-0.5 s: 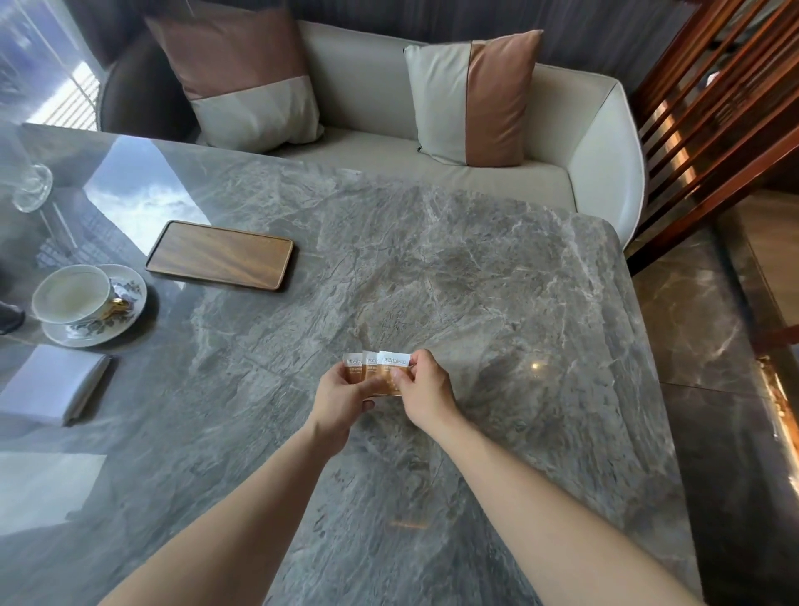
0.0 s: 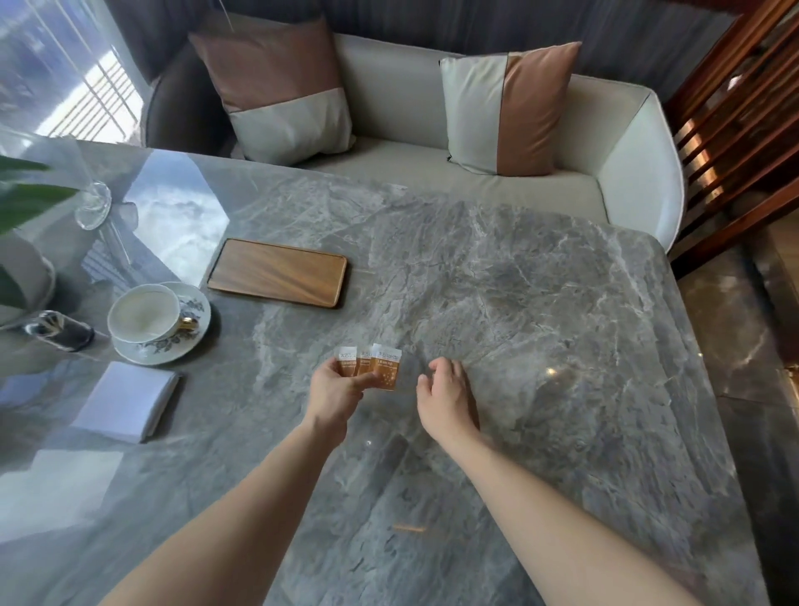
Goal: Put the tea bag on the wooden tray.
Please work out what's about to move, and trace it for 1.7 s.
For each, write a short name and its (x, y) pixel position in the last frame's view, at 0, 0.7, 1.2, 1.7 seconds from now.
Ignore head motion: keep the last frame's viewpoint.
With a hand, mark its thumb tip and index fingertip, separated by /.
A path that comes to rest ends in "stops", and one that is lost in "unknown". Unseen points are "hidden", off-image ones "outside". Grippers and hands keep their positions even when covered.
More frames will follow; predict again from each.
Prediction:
orange and white tea bag packets: (371, 366) (280, 264) (280, 266) (269, 264)
left hand: (381, 377)/(369, 363) (291, 279)/(279, 268) (284, 274)/(257, 251) (271, 285)/(241, 262)
right hand: (425, 377)/(431, 371) (341, 342)/(371, 316) stops

